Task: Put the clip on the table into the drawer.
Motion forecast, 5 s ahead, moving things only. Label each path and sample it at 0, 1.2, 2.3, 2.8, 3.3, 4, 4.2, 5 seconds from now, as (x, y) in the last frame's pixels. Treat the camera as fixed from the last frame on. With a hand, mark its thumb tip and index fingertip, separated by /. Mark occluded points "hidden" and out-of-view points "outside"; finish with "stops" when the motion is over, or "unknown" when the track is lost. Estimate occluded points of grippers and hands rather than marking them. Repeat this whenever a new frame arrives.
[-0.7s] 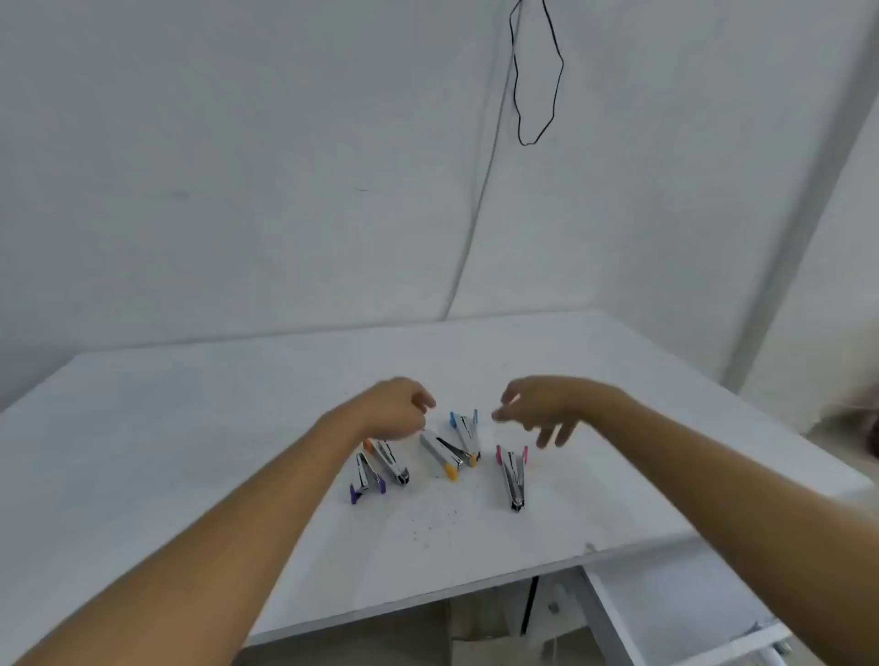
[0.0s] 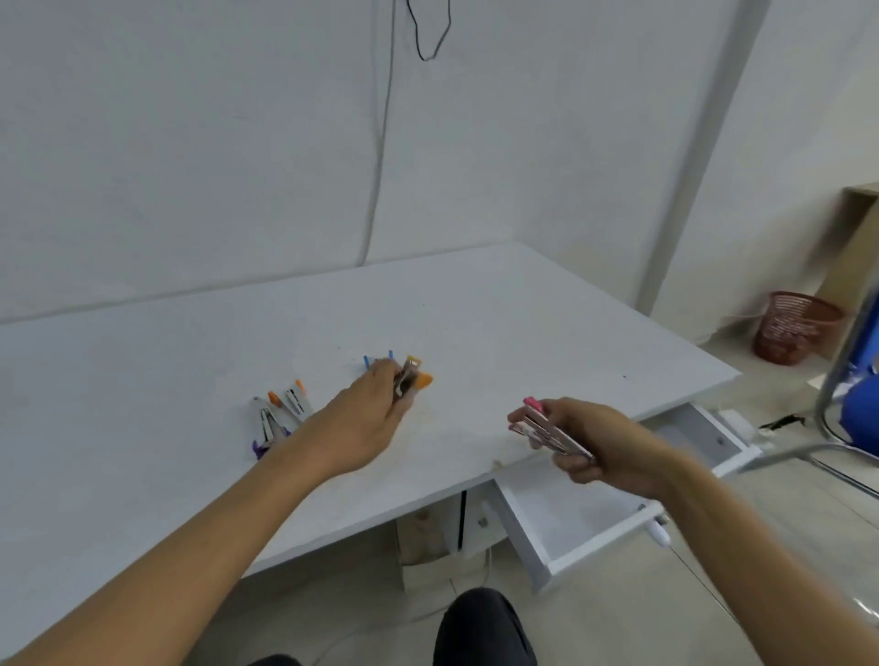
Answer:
pink-tipped metal stapler: (552, 431) (591, 481) stops
yellow-tipped metal stapler: (408, 379) (553, 485) stops
blue-tipped metal stapler: (380, 363) (380, 363) (420, 418) (593, 435) (642, 446) (654, 447) stops
orange-tipped metal stapler: (293, 406) (293, 406) (372, 401) (484, 423) (613, 480) (614, 451) (618, 457) (614, 468)
left hand: (415, 390)/(404, 390) (524, 493)/(540, 475) (361, 413)/(368, 395) (494, 429)/(502, 429) (616, 504)/(620, 498) (635, 476)/(636, 469) (629, 486)/(638, 478) (283, 433)/(262, 408)
right hand: (548, 422)/(513, 428) (562, 407)/(542, 410) (427, 423)/(418, 388) (599, 431)/(579, 448) (673, 460)/(654, 456) (744, 450)/(717, 436) (736, 444)/(708, 434) (393, 435)/(379, 429)

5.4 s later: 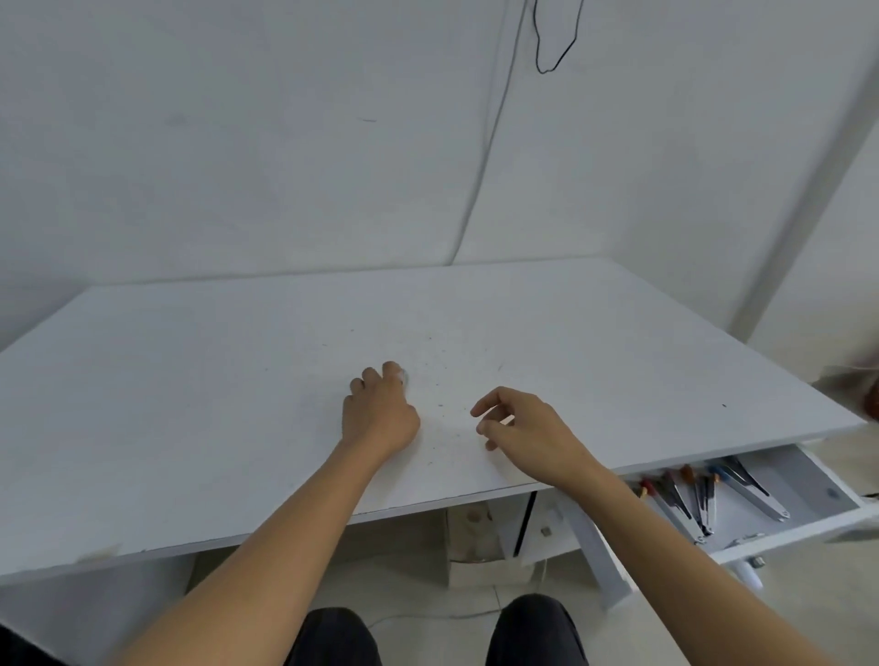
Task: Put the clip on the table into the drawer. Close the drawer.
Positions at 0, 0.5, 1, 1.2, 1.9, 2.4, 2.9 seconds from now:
purple-tipped metal stapler: (398, 382) (602, 456) (688, 513) (684, 538) (677, 535) (677, 535) hidden
white desk drawer: (728, 511) (728, 511) (728, 511) (728, 511) (728, 511) (713, 517) (678, 477)
left hand: (404, 405)/(394, 370) (607, 460)/(601, 482) (700, 539)/(697, 536) (705, 523)/(701, 516) (652, 468)/(671, 457) (623, 445)/(613, 436) (621, 450)/(614, 434)
right hand: (485, 422)/(472, 417) (635, 440)/(617, 435) (784, 505)/(762, 495) (784, 501)/(760, 492) (802, 586)/(779, 576) (704, 577)/(747, 552) (638, 460)/(681, 456)

